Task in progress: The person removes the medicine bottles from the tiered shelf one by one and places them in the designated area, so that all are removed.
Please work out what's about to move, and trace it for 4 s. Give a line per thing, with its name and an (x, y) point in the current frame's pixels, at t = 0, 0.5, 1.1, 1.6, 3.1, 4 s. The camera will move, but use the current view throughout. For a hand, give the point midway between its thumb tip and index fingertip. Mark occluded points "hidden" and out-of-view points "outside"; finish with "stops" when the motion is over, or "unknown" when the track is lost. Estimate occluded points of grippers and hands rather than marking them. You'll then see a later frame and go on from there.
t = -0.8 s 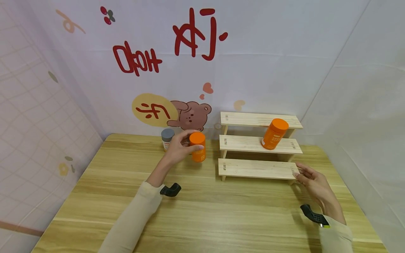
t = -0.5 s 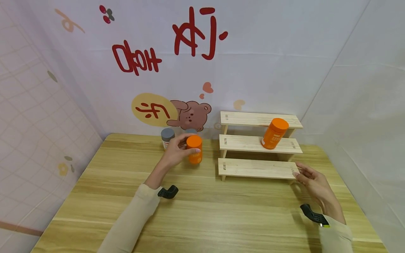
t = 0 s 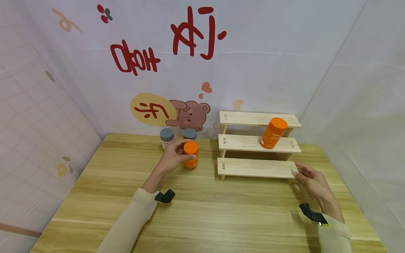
left hand: (194, 149) (191, 151) (190, 150) (186, 143) (221, 130) (259, 130)

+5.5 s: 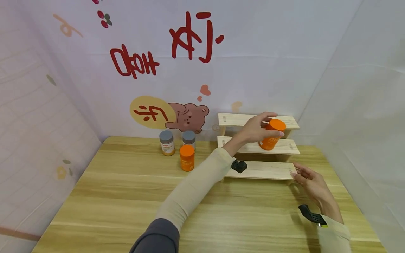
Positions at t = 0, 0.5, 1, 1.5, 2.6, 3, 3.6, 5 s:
orange medicine bottle: (273, 135) (273, 135) (269, 135) (260, 135) (233, 135) (220, 135) (198, 133) (163, 157)
left hand: (282, 124) (281, 125) (277, 125) (266, 126) (235, 125) (221, 125) (197, 124) (162, 150)

